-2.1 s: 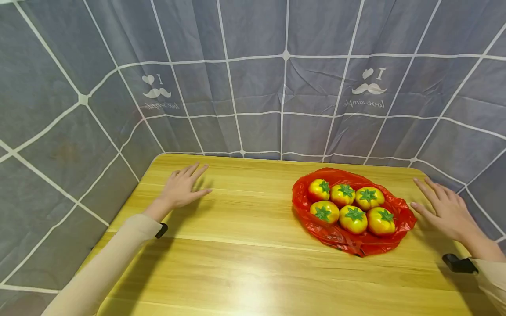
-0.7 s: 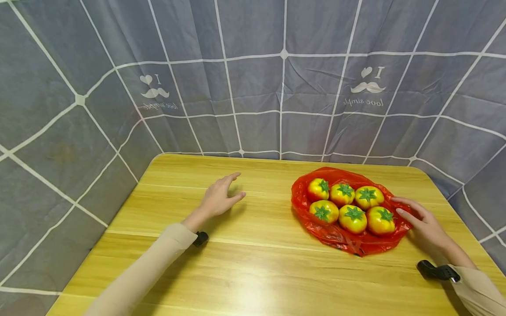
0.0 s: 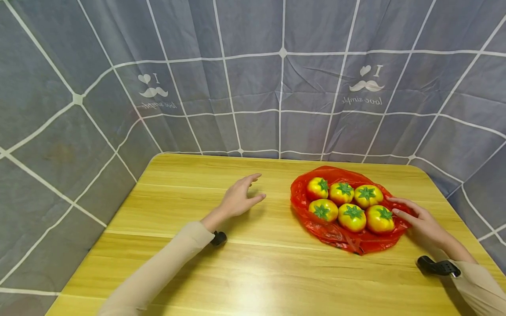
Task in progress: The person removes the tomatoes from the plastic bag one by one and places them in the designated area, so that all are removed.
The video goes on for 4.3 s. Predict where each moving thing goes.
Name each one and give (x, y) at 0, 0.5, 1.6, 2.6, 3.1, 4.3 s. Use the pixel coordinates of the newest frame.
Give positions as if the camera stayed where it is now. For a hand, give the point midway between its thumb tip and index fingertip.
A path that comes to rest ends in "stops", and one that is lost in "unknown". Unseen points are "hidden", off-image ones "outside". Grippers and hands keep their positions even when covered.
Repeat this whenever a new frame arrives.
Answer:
left hand: (261, 184) (276, 183) (308, 190) (320, 204) (320, 209) (324, 213)

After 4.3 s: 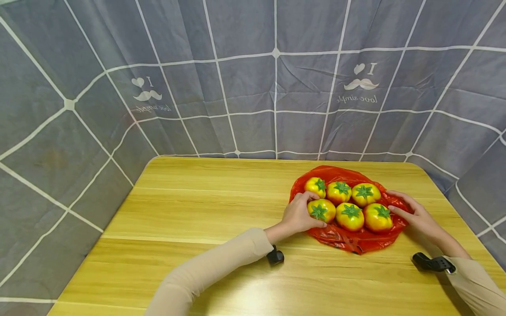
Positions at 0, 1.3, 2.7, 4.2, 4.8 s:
yellow-red tomato: (321, 211) (319, 205) (302, 195) (272, 180) (274, 180)
left hand: (321, 212) (320, 207) (303, 195) (273, 181) (274, 181)

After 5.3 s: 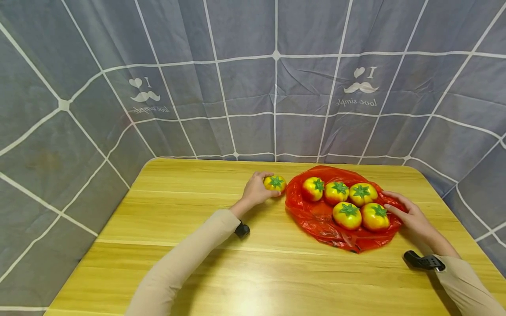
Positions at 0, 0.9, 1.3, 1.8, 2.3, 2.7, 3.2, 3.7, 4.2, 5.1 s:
left hand: (274, 184) (272, 181) (271, 180) (272, 176) (288, 177) (301, 178) (310, 181) (312, 183) (314, 185) (313, 189)

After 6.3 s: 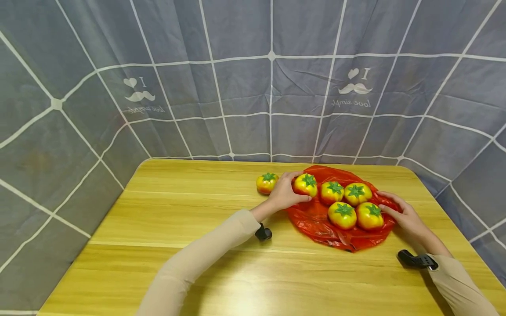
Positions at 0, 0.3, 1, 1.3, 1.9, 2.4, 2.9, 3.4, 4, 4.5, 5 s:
yellow-red tomato: (305, 185) (298, 184) (276, 178) (266, 177) (245, 179) (241, 181) (242, 181) (245, 181) stops
left hand: (305, 185) (297, 183) (275, 177) (265, 176) (244, 179) (239, 181) (240, 179) (242, 179) (243, 179) (241, 178) (246, 178)

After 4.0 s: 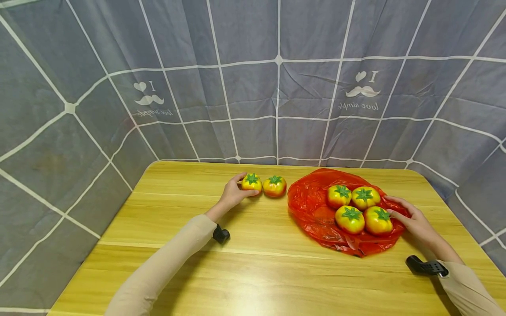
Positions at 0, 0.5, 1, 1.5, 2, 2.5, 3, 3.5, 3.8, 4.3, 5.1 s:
left hand: (250, 181) (247, 180) (253, 180) (264, 184) (284, 189) (301, 192) (321, 194) (337, 201) (346, 207) (349, 213) (350, 216)

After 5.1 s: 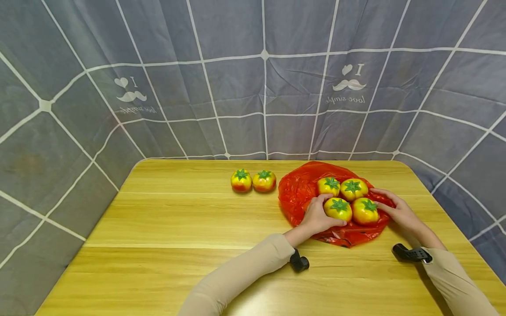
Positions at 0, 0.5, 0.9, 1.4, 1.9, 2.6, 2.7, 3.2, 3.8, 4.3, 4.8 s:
yellow-red tomato: (338, 210) (337, 210) (337, 210) (335, 207) (331, 205) (315, 201) (311, 200) (283, 199) (254, 202) (229, 200) (215, 192)
left hand: (338, 209) (337, 210) (336, 209) (335, 207) (331, 204) (314, 199) (310, 199) (281, 198) (252, 202) (227, 200) (212, 191)

